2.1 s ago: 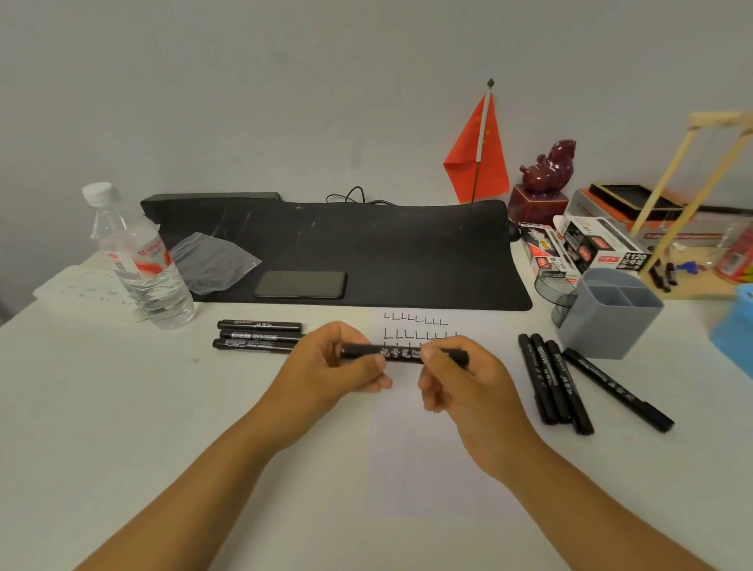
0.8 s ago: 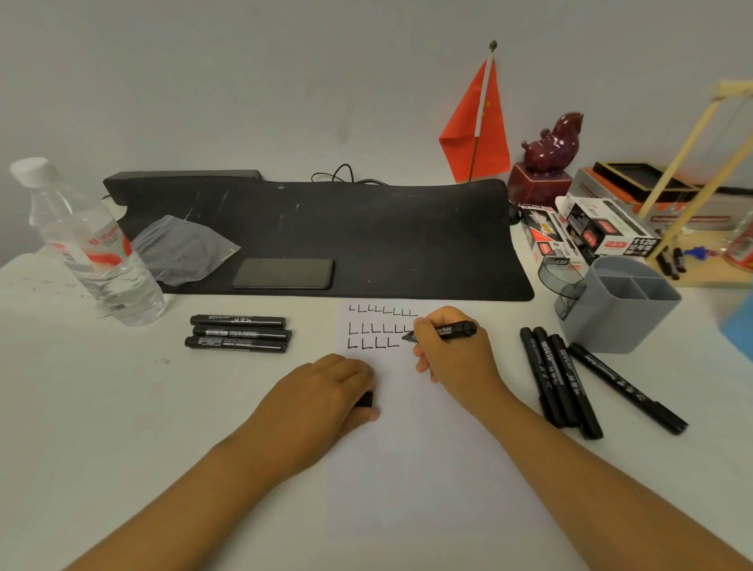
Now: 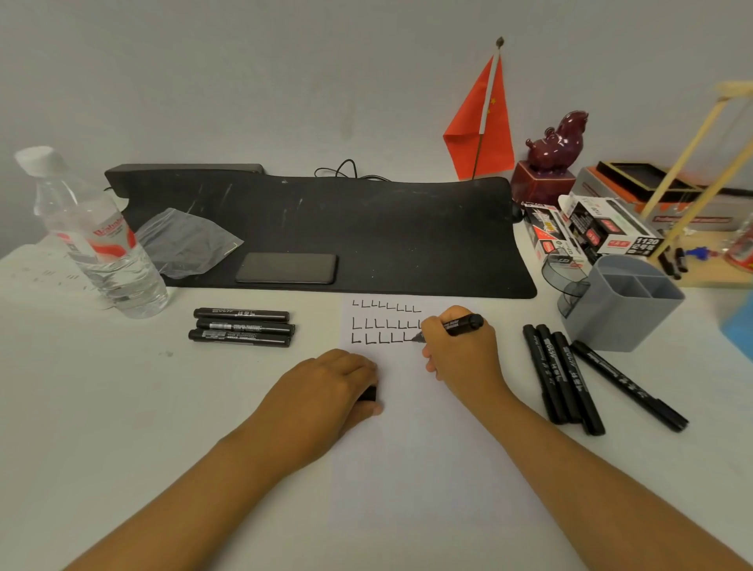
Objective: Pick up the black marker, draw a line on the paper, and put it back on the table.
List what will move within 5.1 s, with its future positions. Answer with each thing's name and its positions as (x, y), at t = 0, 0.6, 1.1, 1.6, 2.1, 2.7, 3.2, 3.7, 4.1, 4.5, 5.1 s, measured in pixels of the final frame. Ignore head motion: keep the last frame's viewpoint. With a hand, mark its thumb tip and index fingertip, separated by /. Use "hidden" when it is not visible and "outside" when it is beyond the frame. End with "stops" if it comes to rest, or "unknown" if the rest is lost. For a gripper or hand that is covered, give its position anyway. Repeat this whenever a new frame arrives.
black marker: (451, 327) (469, 365) (460, 393) (475, 380) (517, 330) (521, 371) stops
black marker: (239, 337) (239, 337) (239, 337) (239, 337) (264, 339) (350, 334) (434, 370) (515, 289) (444, 326) (435, 329) (448, 330)
left hand: (382, 405)/(373, 383) (397, 396)/(393, 374) (419, 410)/(423, 405) (429, 425)/(427, 377) (257, 364)/(262, 336) (322, 313)/(313, 285) (399, 387)/(406, 383) (370, 384)/(362, 382) (360, 405)/(352, 386) stops
right hand: (430, 321)/(428, 337) (442, 347)/(440, 369) (428, 367)/(441, 400) (438, 357)/(456, 387) (505, 324)/(528, 325) (422, 374)/(425, 339) (412, 346)/(407, 375) (484, 270)/(471, 286) (423, 314)/(421, 328) (422, 318)/(415, 329) (434, 325)/(431, 341)

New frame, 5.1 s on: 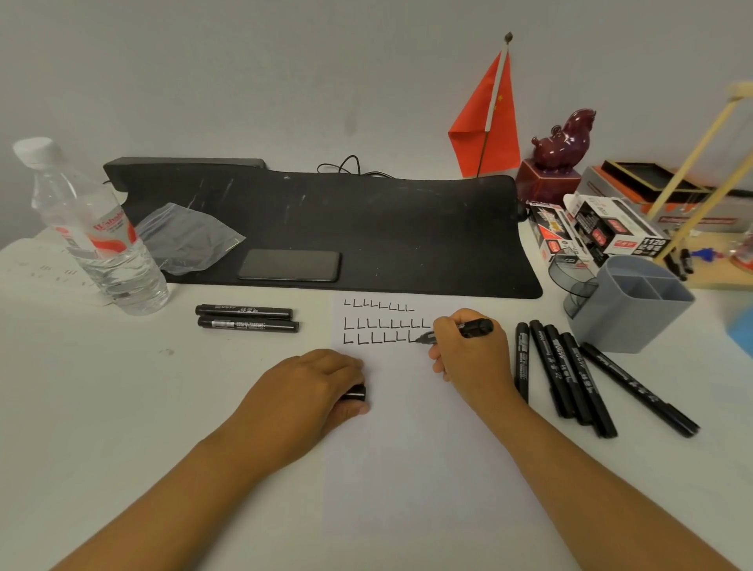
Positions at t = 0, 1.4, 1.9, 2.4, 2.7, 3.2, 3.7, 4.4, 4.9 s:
black marker: (456, 331) (486, 379) (493, 370) (540, 378) stops
black marker: (248, 324) (248, 324) (271, 332) (393, 338) (459, 388) (567, 330) (463, 327) (456, 329) (465, 327)
left hand: (364, 409)/(359, 382) (376, 398)/(375, 363) (282, 340)/(281, 320) (349, 314)/(355, 297) (410, 397)/(422, 385) (331, 368)/(330, 404) (373, 412)/(366, 390) stops
right hand: (441, 324)/(437, 341) (450, 347)/(457, 375) (475, 332)/(494, 332) (400, 408)/(397, 359) (450, 359)/(443, 385) (535, 299)/(531, 327) (441, 311)/(436, 327) (438, 320)/(436, 337) (446, 325)/(451, 346)

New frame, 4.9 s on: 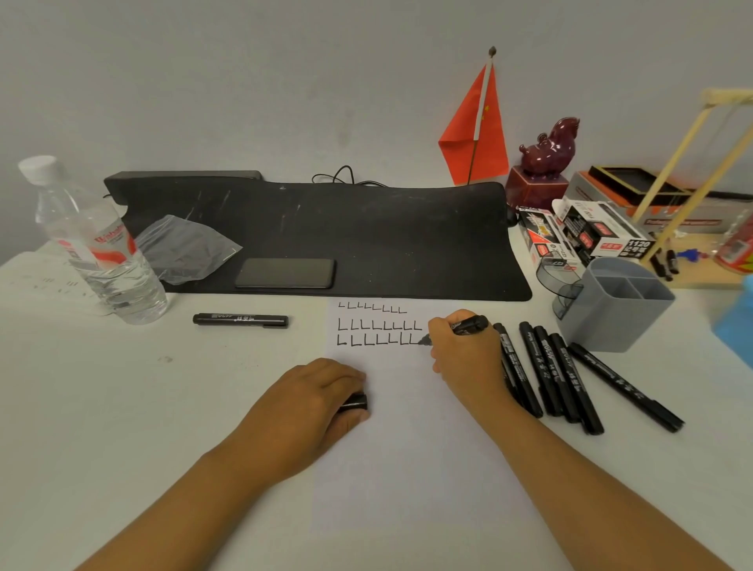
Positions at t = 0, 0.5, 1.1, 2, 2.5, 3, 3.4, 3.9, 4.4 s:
black marker: (455, 330) (464, 373) (473, 405) (484, 375) (496, 362) stops
black marker: (240, 319) (240, 319) (240, 319) (271, 315) (430, 395) (473, 414) (471, 333) (452, 334) (444, 334)
left hand: (366, 415)/(361, 392) (380, 398)/(382, 378) (416, 423)/(409, 423) (283, 322)/(280, 306) (391, 386)/(395, 371) (394, 420)/(359, 454) (393, 416)/(377, 391) (365, 428)/(351, 407) (363, 428)/(352, 408)
right hand: (437, 328)/(442, 348) (436, 357)/(426, 375) (426, 385)/(438, 417) (461, 334)/(484, 334) (440, 380)/(417, 371) (436, 370)/(448, 407) (432, 312)/(430, 319) (431, 315)/(436, 331) (423, 319)/(426, 336)

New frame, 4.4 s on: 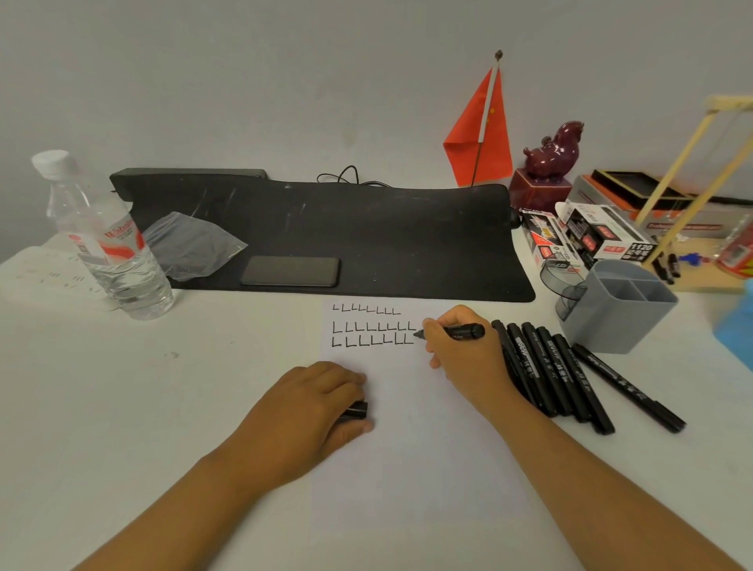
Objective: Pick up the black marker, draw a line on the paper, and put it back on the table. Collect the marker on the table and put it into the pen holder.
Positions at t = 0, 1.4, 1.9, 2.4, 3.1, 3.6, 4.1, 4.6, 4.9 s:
black marker: (451, 333) (497, 396) (511, 409) (510, 345) hidden hidden hidden hidden hidden
bunch of black markers: (567, 376) (567, 376) (567, 376) (567, 376) (561, 372) (552, 350) (546, 352) (530, 338) (529, 332)
bunch of black markers: hidden hidden hidden hidden hidden (508, 359) (499, 336) (494, 331) (496, 316)
left hand: (369, 425)/(358, 405) (407, 418)/(397, 394) (434, 427)/(424, 432) (488, 346)/(471, 379) (546, 345)/(483, 344) (524, 345)/(480, 341) (505, 349)/(491, 342) (514, 317)/(492, 312) (515, 306)/(497, 298)
right hand: (429, 318)/(431, 335) (435, 369)/(444, 394) (429, 380)/(446, 411) (599, 350)/(603, 347) (583, 368)/(606, 352) (554, 359)/(582, 349) (539, 363)/(564, 329) (549, 372)/(563, 320) (550, 369)/(555, 317)

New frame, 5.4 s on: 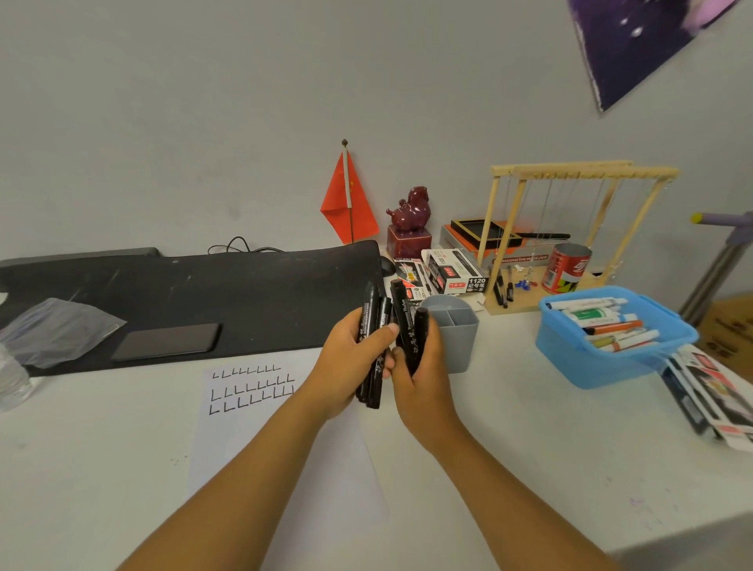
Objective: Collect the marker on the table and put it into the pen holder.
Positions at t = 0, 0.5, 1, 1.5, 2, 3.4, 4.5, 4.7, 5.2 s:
bunch of black markers: (408, 330) (422, 344) (426, 359) (424, 367) (423, 365) (497, 252) (486, 270) (490, 270) (483, 273)
bunch of black markers: (373, 344) (384, 350) (385, 348) (378, 352) (377, 358) (402, 251) (433, 263) (437, 260) (443, 266)
left hand: (396, 324)/(398, 318) (416, 340)/(411, 327) (412, 344)/(404, 322) (403, 356)/(393, 335) (403, 356)/(392, 330) (425, 245)/(422, 229) (452, 253)/(445, 234) (457, 252)/(450, 234) (461, 270)/(451, 235)
right hand: (390, 345)/(409, 307) (392, 355)/(420, 318) (390, 364)/(421, 330) (392, 371)/(415, 343) (391, 373)/(418, 338) (462, 246)/(483, 239) (456, 268)/(483, 247) (461, 267)/(486, 247) (458, 275)/(482, 252)

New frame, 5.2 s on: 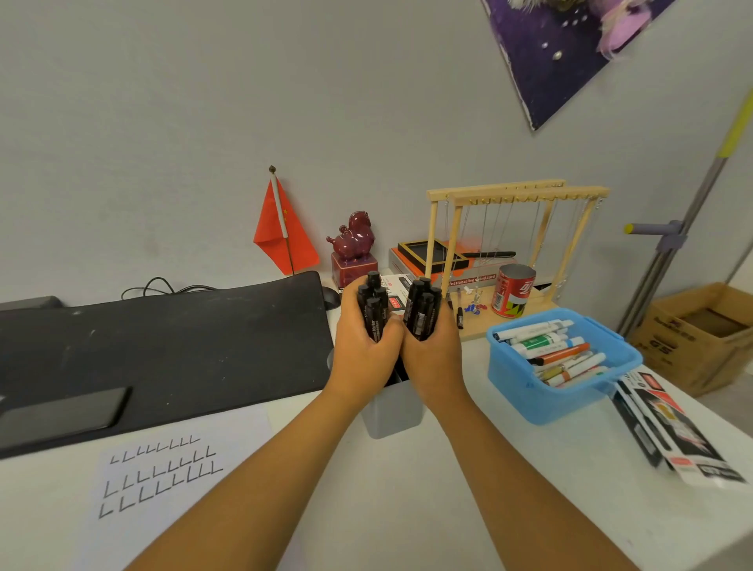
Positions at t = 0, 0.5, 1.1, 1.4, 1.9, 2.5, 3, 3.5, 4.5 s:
bunch of black markers: (421, 312) (424, 318) (425, 324) (418, 328) (416, 328) (419, 330) (412, 337) (410, 358) (406, 364)
bunch of black markers: (374, 311) (378, 316) (375, 321) (377, 324) (376, 319) (381, 323) hidden hidden (378, 366)
gray pen holder: (393, 404) (393, 404) (393, 404) (393, 404) (393, 404) (393, 404) (393, 404) (398, 428) (389, 414)
left hand: (395, 313)/(380, 275) (404, 314)/(392, 286) (404, 316)/(389, 291) (404, 320)/(395, 300) (392, 311)/(399, 309) (399, 320)/(396, 321) (389, 313)/(412, 316) (400, 344)/(415, 321) (355, 410)/(330, 349)
right hand: (394, 316)/(419, 287) (395, 322)/(418, 293) (396, 326)/(420, 296) (397, 328)/(418, 298) (400, 323)/(408, 302) (398, 327)/(414, 300) (402, 324)/(399, 303) (402, 351)/(401, 316) (378, 404)/(426, 349)

